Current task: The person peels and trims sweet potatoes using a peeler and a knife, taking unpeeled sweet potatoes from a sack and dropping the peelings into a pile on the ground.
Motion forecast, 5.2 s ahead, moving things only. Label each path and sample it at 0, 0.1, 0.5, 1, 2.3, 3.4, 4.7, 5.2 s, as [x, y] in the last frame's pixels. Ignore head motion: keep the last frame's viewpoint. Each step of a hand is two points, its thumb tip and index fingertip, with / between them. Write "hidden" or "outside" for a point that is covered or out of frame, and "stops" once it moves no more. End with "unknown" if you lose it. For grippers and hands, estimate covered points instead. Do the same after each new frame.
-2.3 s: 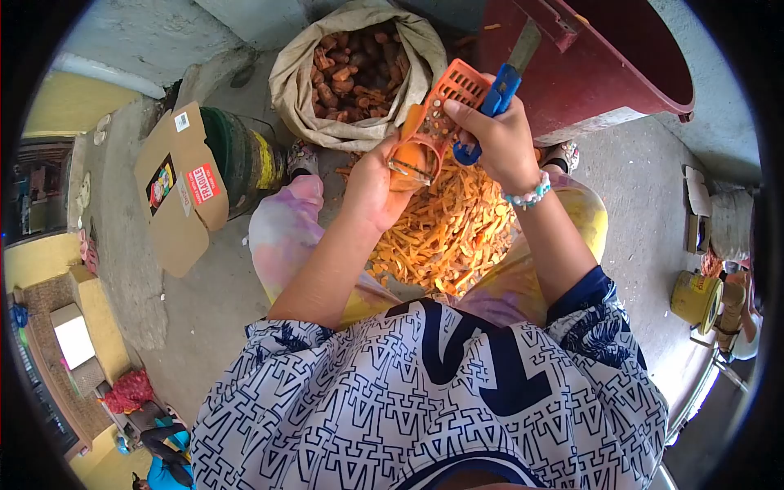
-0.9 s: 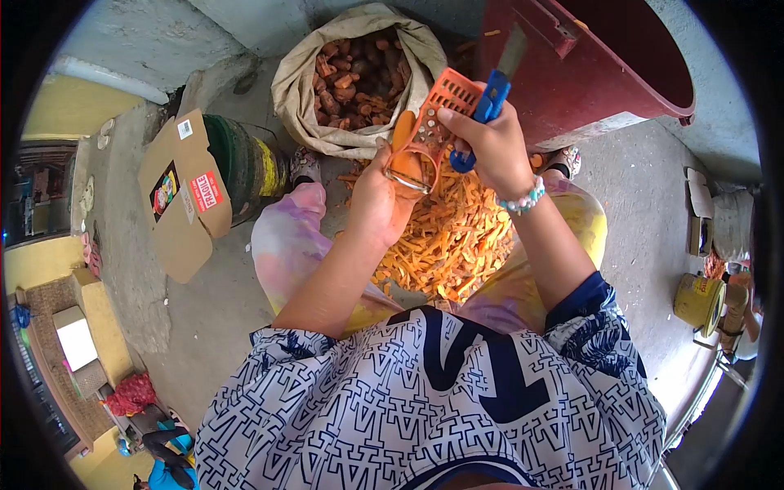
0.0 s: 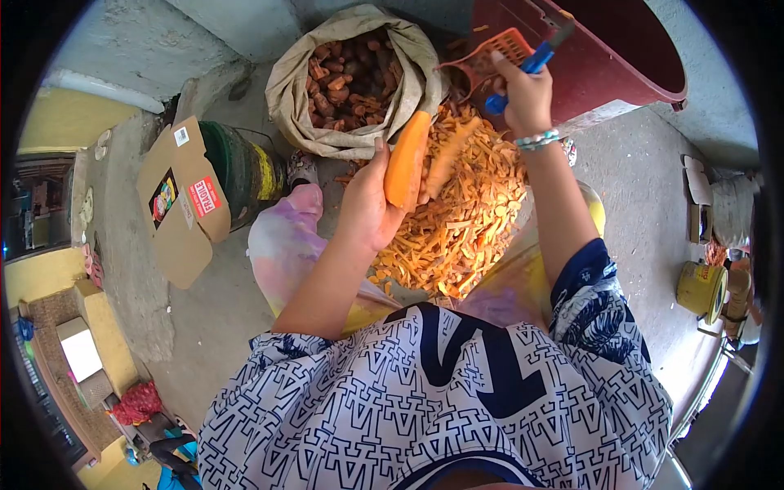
orange plastic peeler: [481, 64] [474, 67] [424, 127] [482, 55] [487, 60] [496, 103] [449, 125] [447, 128]
blue-handled utility knife: [533, 64] [533, 65] [485, 100] [540, 59] [545, 61] [543, 111] [521, 115] [517, 121]
short tapered sweet potato: [407, 159] [395, 149] [390, 146] [401, 152] [412, 164] [371, 161] [411, 167] [410, 164]
left hand: [376, 142]/[416, 144] [370, 137]/[410, 137] [368, 142]/[394, 127] [376, 141]/[415, 136] [392, 146]/[427, 149] [349, 135]/[375, 140] [430, 175]/[421, 151] [420, 172]/[413, 151]
right hand: [492, 49]/[498, 51] [485, 58]/[492, 54] [432, 112]/[440, 97] [497, 46]/[502, 44] [502, 48]/[509, 48] [513, 94]/[515, 97] [466, 110]/[472, 103] [462, 114]/[469, 107]

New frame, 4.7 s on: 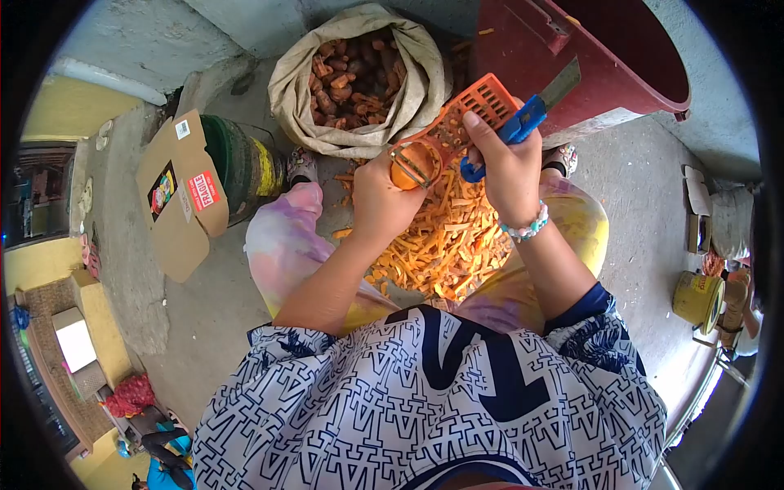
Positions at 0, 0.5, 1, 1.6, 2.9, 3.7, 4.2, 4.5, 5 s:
orange plastic peeler: [451, 127] [449, 130] [420, 130] [500, 99] [496, 126] [458, 131] [463, 119] [464, 112] [489, 91]
blue-handled utility knife: [524, 120] [520, 126] [466, 116] [551, 108] [535, 141] [499, 122] [505, 106] [509, 103] [543, 103]
short tapered sweet potato: [412, 168] [410, 165] [403, 165] [372, 154] [384, 136] hidden hidden hidden hidden
long thick sweet potato: hidden hidden hidden hidden hidden [391, 59] [390, 61] [377, 64] [387, 121]
left hand: [430, 177]/[422, 152] [420, 174]/[414, 152] [410, 174]/[403, 162] [401, 156]/[384, 149] [406, 147]/[392, 138] [391, 76]/[383, 82] [396, 68]/[392, 73] [372, 62]/[378, 78] [360, 101]/[393, 114]
right hand: [469, 113]/[475, 106] [464, 116]/[472, 109] [428, 118]/[433, 118] [509, 96]/[518, 88] [511, 120]/[514, 125] [471, 119]/[472, 122] [476, 106]/[475, 104] [478, 100]/[478, 99] [508, 81]/[508, 83]

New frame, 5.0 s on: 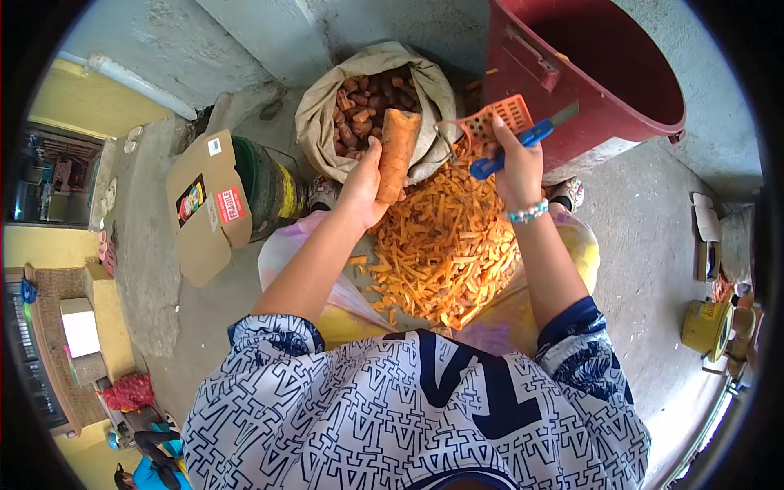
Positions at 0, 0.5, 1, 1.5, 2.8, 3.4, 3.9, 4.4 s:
orange plastic peeler: [483, 129] [432, 163] [426, 169] [492, 109] [473, 143] [504, 128] [433, 185] [463, 165]
blue-handled utility knife: [530, 137] [486, 138] [486, 151] [541, 121] [527, 144] [546, 139] [489, 168] [523, 159]
long thick sweet potato: [396, 156] [407, 173] [400, 167] [414, 176] [418, 188] [421, 198] [412, 182] [401, 183]
left hand: [373, 137]/[401, 150] [385, 159]/[416, 159] [380, 157]/[408, 153] [386, 165]/[413, 172] [429, 221]/[418, 184] [392, 185]/[416, 194] [387, 178]/[419, 177] [373, 174]/[410, 174]
right hand: [499, 119]/[499, 121] [436, 151]/[445, 130] [434, 159]/[440, 142] [511, 100]/[515, 99] [488, 130]/[494, 128] [516, 121]/[519, 122] [439, 175]/[445, 157] [475, 150]/[478, 138]

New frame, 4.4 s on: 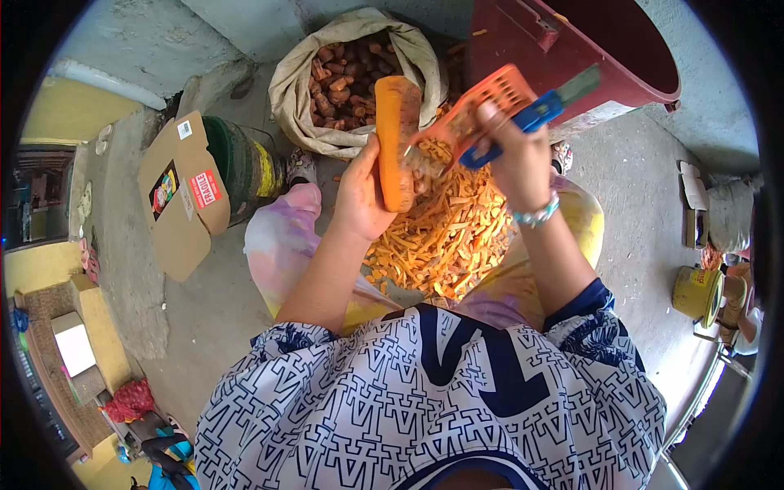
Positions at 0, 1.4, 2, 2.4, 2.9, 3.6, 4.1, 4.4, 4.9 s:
orange plastic peeler: [468, 121] [547, 74] [483, 111] [520, 66] [513, 60] [506, 74] [527, 86] [456, 120] [480, 111]
blue-handled utility knife: [534, 115] [587, 98] [543, 111] [569, 84] [556, 81] [561, 90] [578, 101] [520, 120] [515, 131]
long thick sweet potato: [397, 143] [419, 165] [401, 156] [416, 163] [409, 162] [412, 163] [426, 173] [416, 172] [387, 154]
left hand: [364, 135]/[405, 135] [381, 147]/[424, 163] [377, 141]/[411, 148] [383, 150]/[418, 153] [371, 146]/[420, 154] [412, 162]/[425, 157] [421, 174]/[435, 175] [394, 159]/[426, 169] [417, 170]/[396, 126]
right hand: [482, 104]/[483, 93] [565, 68]/[566, 72] [500, 95]/[501, 88] [536, 55]/[537, 59] [533, 53]/[535, 57] [529, 64]/[529, 66] [554, 76]/[555, 78] [468, 106]/[478, 93] [497, 104]/[495, 106]

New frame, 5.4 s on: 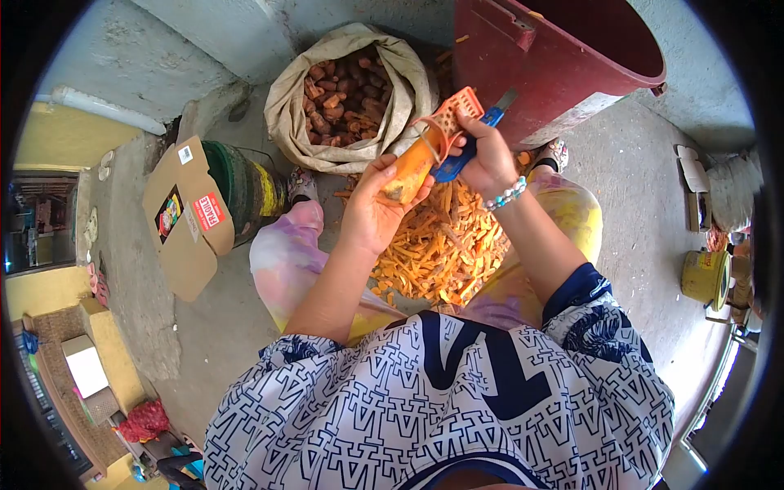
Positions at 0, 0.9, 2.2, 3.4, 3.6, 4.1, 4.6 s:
orange plastic peeler: [446, 122] [478, 99] [467, 113] [451, 116] [482, 103] [437, 135] [436, 110]
blue-handled utility knife: [479, 130] [540, 91] [510, 112] [505, 110] [527, 109] [483, 133] [495, 93]
long thick sweet potato: [410, 169] [405, 171] [396, 191] [407, 193] [409, 196] [398, 192] [412, 197]
left hand: [381, 160]/[406, 153] [403, 200]/[425, 177] [382, 197]/[378, 178] [429, 228]/[421, 209] [432, 231]/[423, 207] [418, 208]/[409, 190] [409, 239]/[429, 207]
right hand: [460, 111]/[456, 112] [493, 86]/[489, 74] [480, 105]/[485, 108] [467, 99]/[466, 104] [499, 88]/[499, 95] [456, 119]/[457, 122] [450, 92]/[451, 96]

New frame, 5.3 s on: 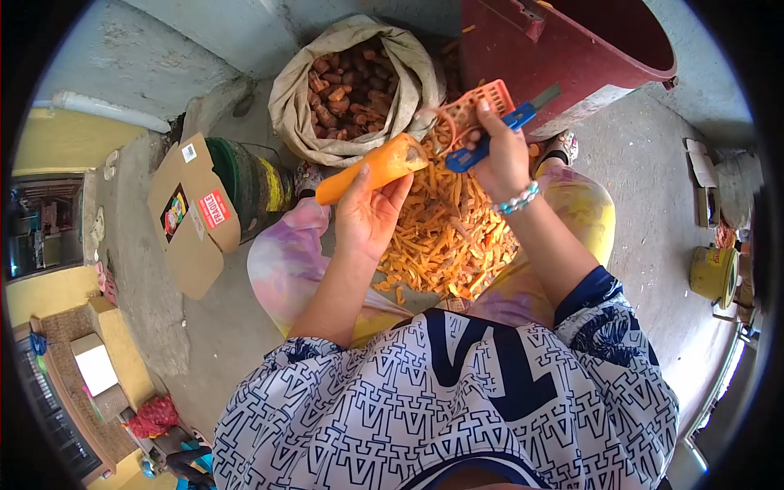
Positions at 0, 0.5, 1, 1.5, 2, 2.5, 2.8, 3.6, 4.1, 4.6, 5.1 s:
orange plastic peeler: [468, 116] [461, 129] [488, 128] [435, 169] hidden hidden hidden [483, 245] [484, 242] [484, 239] hidden
blue-handled utility knife: [510, 124] [479, 136] [510, 95] [442, 187] [457, 180] [492, 142] [446, 199] [454, 189] [489, 182] [462, 182] [444, 178]
long thick sweet potato: [371, 169] [389, 168] [409, 187] [402, 177] [426, 185] [414, 187] [418, 186] [407, 183] [413, 185] [407, 189] [405, 185]
left hand: [361, 164]/[378, 153] [321, 195]/[396, 140] [391, 195]/[428, 163] [422, 205]/[414, 193] [438, 214]/[432, 205] [424, 212]/[417, 205] [429, 216]/[425, 210] [412, 204]/[398, 181] [416, 196]/[404, 174] [396, 192]/[389, 172] [419, 207]/[397, 190]
right hand: [483, 103]/[480, 106] [468, 113]/[455, 117] [493, 93]/[486, 91] [462, 187]/[455, 170] [467, 180]/[465, 165] [507, 153]/[507, 149] [465, 196]/[467, 188] [456, 194]/[470, 189] [488, 195]/[494, 197] [457, 188]/[467, 185] [463, 182]/[465, 172]

